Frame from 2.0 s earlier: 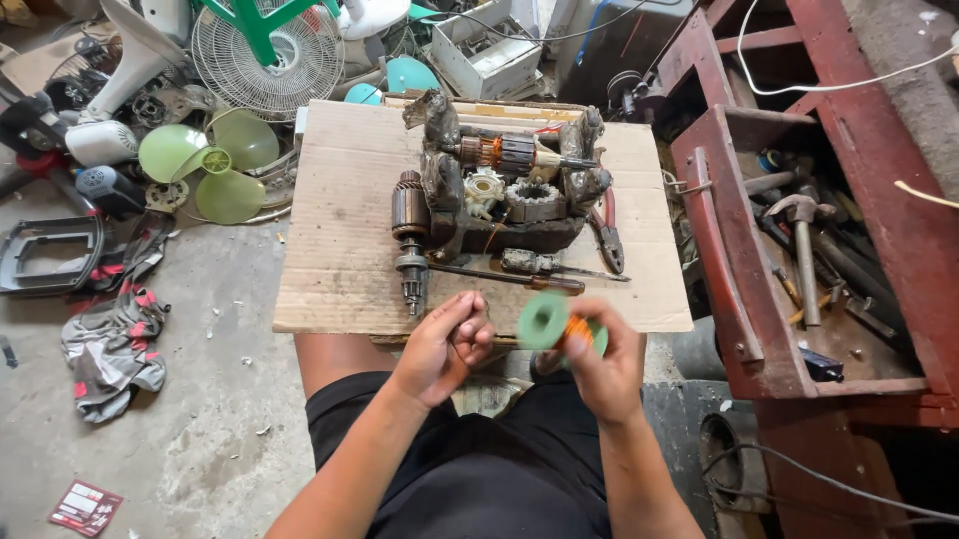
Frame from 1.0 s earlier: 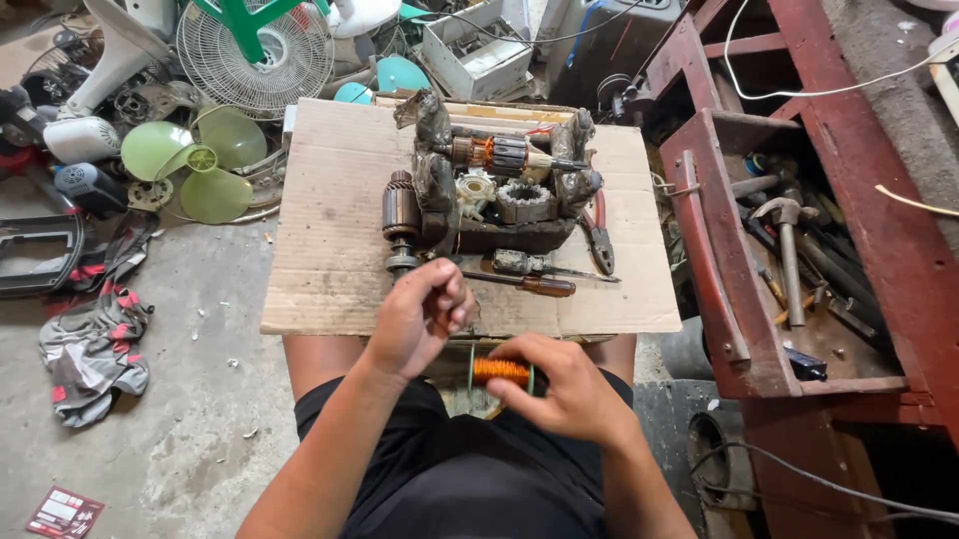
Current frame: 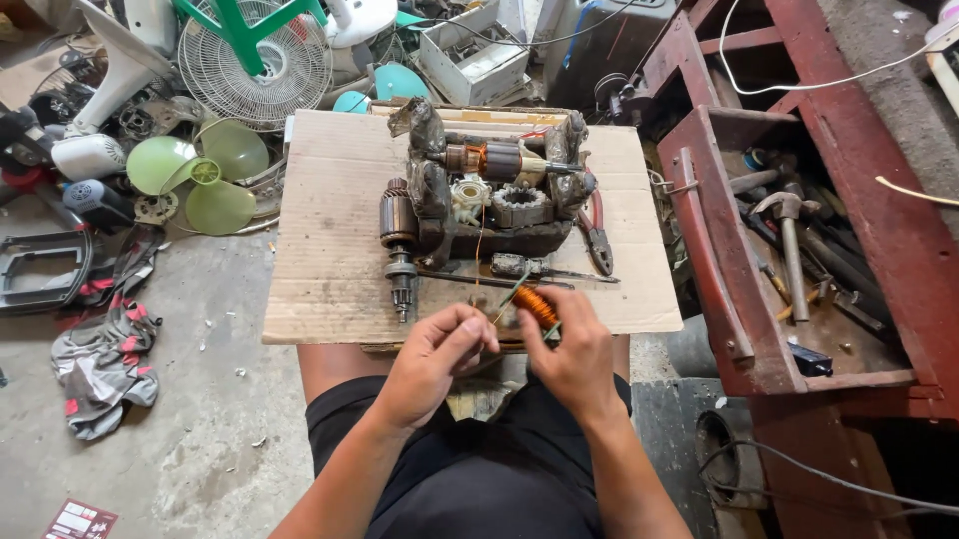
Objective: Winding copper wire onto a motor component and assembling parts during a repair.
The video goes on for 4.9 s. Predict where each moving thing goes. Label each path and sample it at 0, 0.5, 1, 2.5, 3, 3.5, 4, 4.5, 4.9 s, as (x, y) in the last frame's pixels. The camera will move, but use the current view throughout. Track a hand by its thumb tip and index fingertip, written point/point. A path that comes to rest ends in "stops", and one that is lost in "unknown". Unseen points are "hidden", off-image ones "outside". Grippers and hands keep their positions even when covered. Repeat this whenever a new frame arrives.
green spool of copper wire: (535, 307) (485, 376) (560, 310) (556, 291) (503, 352) (551, 290) (558, 316) (512, 296) (563, 311)
left hand: (478, 318)/(488, 336) (451, 293)/(451, 329) (469, 345)/(471, 368) (493, 318)/(505, 341) (454, 259)/(468, 284) (415, 304)/(428, 347) (422, 307)/(417, 338) (419, 291)/(424, 318) (464, 279)/(473, 297)
right hand: (523, 312)/(535, 291) (476, 387)/(481, 363) (551, 316)/(561, 296) (543, 295)/(560, 274) (494, 364)/(497, 337) (534, 292)/(553, 271) (556, 323)/(550, 301) (497, 307)/(511, 283) (564, 312)/(558, 294)

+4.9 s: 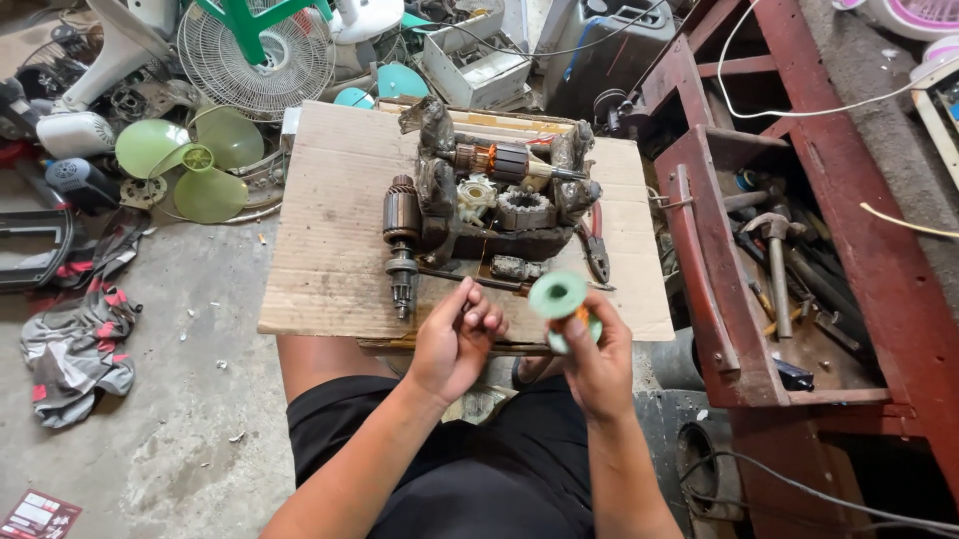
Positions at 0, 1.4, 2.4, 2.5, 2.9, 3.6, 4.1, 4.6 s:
green spool of copper wire: (568, 314) (557, 314) (569, 303) (559, 321) (504, 338) (517, 359) (547, 319) (557, 322)
left hand: (468, 279)/(477, 298) (474, 303)/(494, 307) (471, 309)/(489, 321) (467, 324)/(479, 342) (449, 235)/(466, 246) (460, 288)/(478, 293) (494, 301)/(506, 268) (468, 316)/(477, 339)
right hand: (570, 315)/(563, 298) (549, 320)/(557, 301) (557, 307)/(571, 288) (553, 327)/(553, 308) (492, 350)/(496, 327) (504, 373)/(508, 344) (529, 320)/(550, 299) (560, 326)/(547, 314)

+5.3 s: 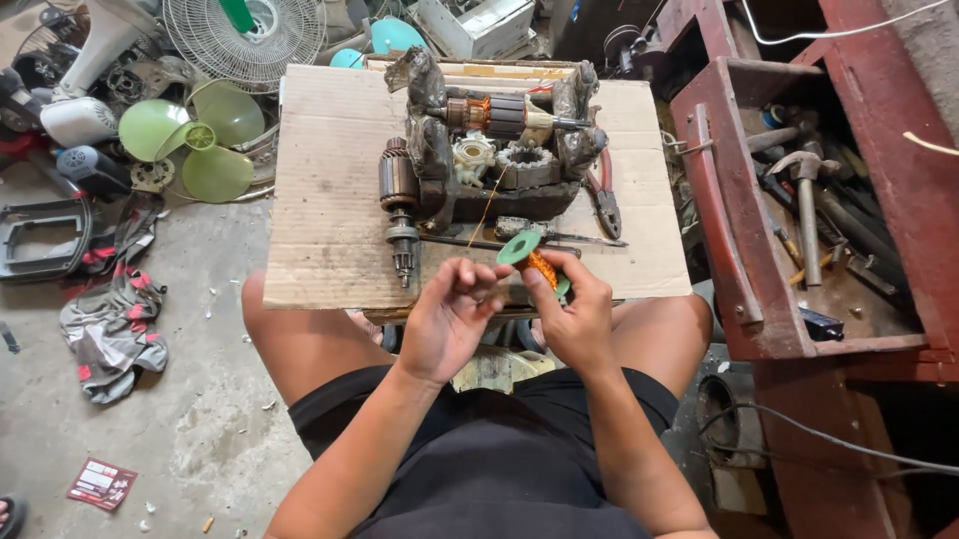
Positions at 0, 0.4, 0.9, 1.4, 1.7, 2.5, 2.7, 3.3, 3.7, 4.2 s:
green spool of copper wire: (538, 266) (539, 318) (531, 288) (579, 262) (537, 333) (572, 299) (527, 349) (537, 311) (514, 309) (541, 299)
left hand: (446, 264)/(468, 282) (476, 257)/(485, 273) (494, 265)/(504, 290) (465, 302)/(482, 332) (470, 255)/(475, 285) (458, 271)/(456, 295) (455, 225)/(454, 254) (470, 271)/(465, 296) (472, 253)/(475, 281) (474, 294)/(482, 324)
right hand: (530, 271)/(534, 255) (527, 328)/(525, 299) (514, 293)/(529, 274) (569, 264)/(579, 249) (527, 349)/(520, 324) (576, 299)/(558, 291) (512, 364)/(508, 349) (512, 323)/(521, 295) (501, 318)/(514, 304) (521, 304)/(541, 278)

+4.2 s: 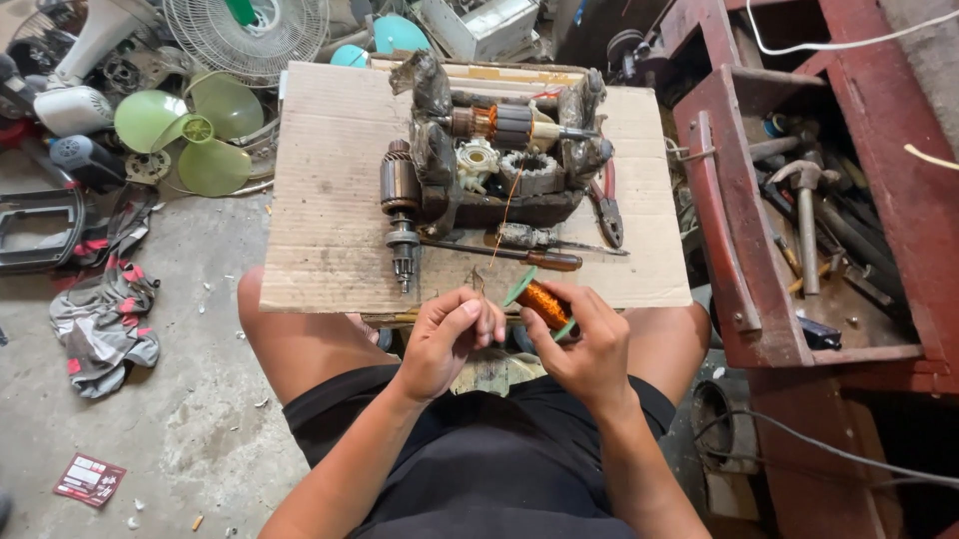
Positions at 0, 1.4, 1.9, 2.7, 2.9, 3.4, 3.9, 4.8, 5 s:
green spool of copper wire: (542, 305) (565, 281) (515, 346) (542, 292) (562, 280) (560, 323) (560, 258) (553, 265) (551, 285)
left hand: (475, 299)/(482, 330) (473, 256)/(497, 281) (464, 239)/(473, 254) (502, 159)/(525, 133) (485, 207)/(519, 202) (459, 272)/(472, 281) (453, 267)/(471, 282) (466, 278)/(482, 296) (454, 276)/(468, 295)
right hand: (522, 310)/(542, 284) (550, 281)/(564, 268) (502, 361)/(505, 334) (520, 296)/(537, 274) (546, 282)/(561, 270) (547, 333)/(544, 308) (551, 260)/(559, 244) (550, 273)/(559, 255) (552, 294)/(551, 270)

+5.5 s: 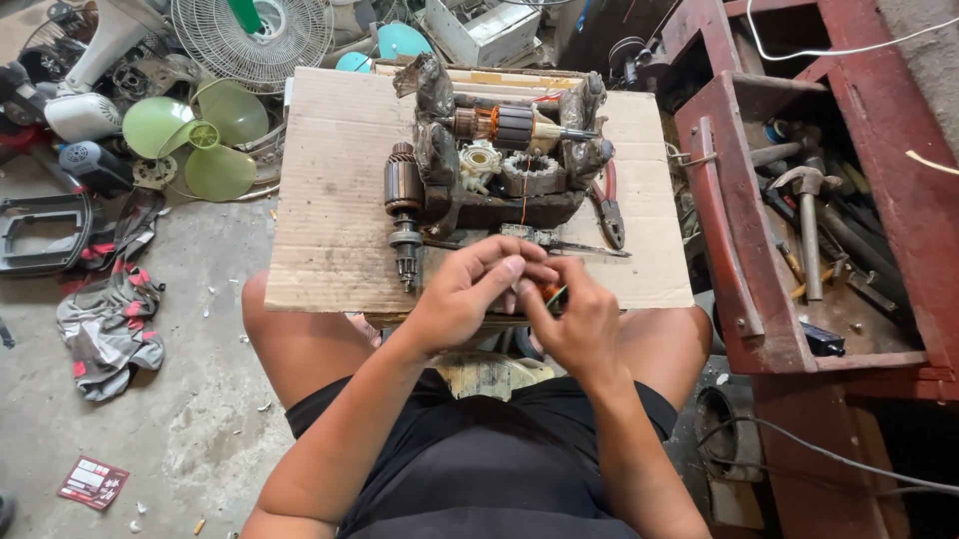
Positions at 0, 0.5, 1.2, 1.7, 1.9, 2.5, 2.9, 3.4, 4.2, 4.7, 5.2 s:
green spool of copper wire: (550, 289) (543, 290) (514, 351) (503, 337) (543, 275) (523, 327) (565, 277) (550, 306) (567, 296) (528, 287) (514, 355)
left hand: (522, 260)/(544, 258) (512, 145)/(538, 133) (441, 276)/(456, 286) (496, 242)/(514, 257) (477, 240)/(495, 253) (513, 229)/(525, 240) (555, 246)/(570, 256) (470, 269)/(483, 284) (453, 283)/(456, 307) (506, 282)/(511, 317) (471, 269)/(461, 301)
right hand: (523, 285)/(538, 269) (530, 298)/(547, 282) (502, 363)/(502, 335) (495, 350)/(508, 334) (528, 282)/(547, 260) (514, 336)/(515, 304) (540, 262)/(554, 256) (551, 317)/(544, 291) (570, 308)/(558, 283) (514, 298)/(522, 275) (504, 375)/(498, 341)

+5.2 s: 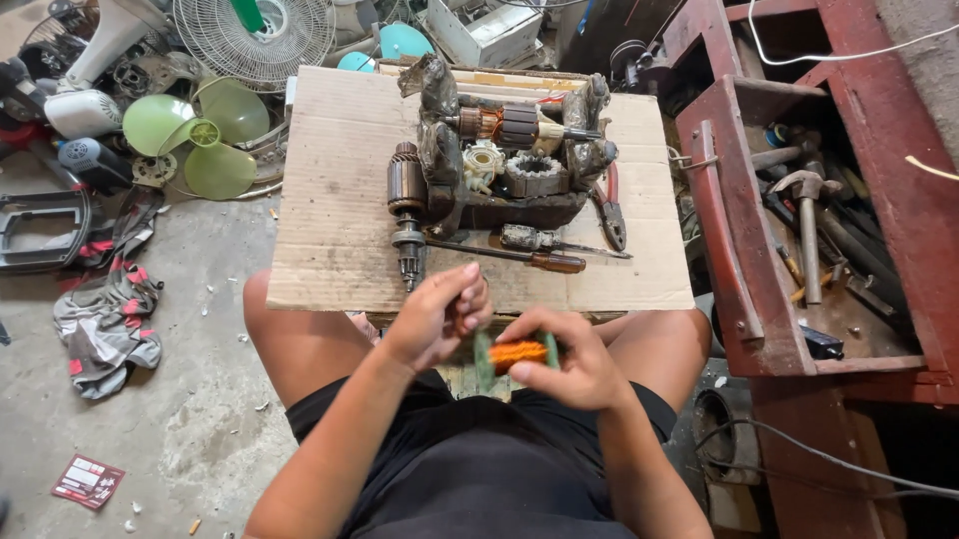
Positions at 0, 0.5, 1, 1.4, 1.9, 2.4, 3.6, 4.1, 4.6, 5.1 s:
green spool of copper wire: (517, 355) (546, 282) (501, 345) (550, 283) (494, 349) (560, 287) (511, 340) (557, 282) (536, 354) (532, 284)
left hand: (474, 270)/(464, 301) (472, 295)/(485, 323) (469, 254)/(479, 278) (471, 296)/(486, 321) (459, 228)/(472, 252) (479, 314)/(489, 346) (468, 247)/(470, 273) (473, 302)/(479, 326) (446, 249)/(452, 269) (462, 303)/(474, 322)
right hand: (507, 375)/(501, 341) (544, 289)/(548, 272) (493, 353)/(497, 329) (549, 288)/(552, 270) (490, 357)/(493, 336) (560, 293)/(556, 277) (504, 353)/(505, 322) (572, 282)/(560, 271) (528, 370)/(522, 341) (531, 288)/(528, 256)

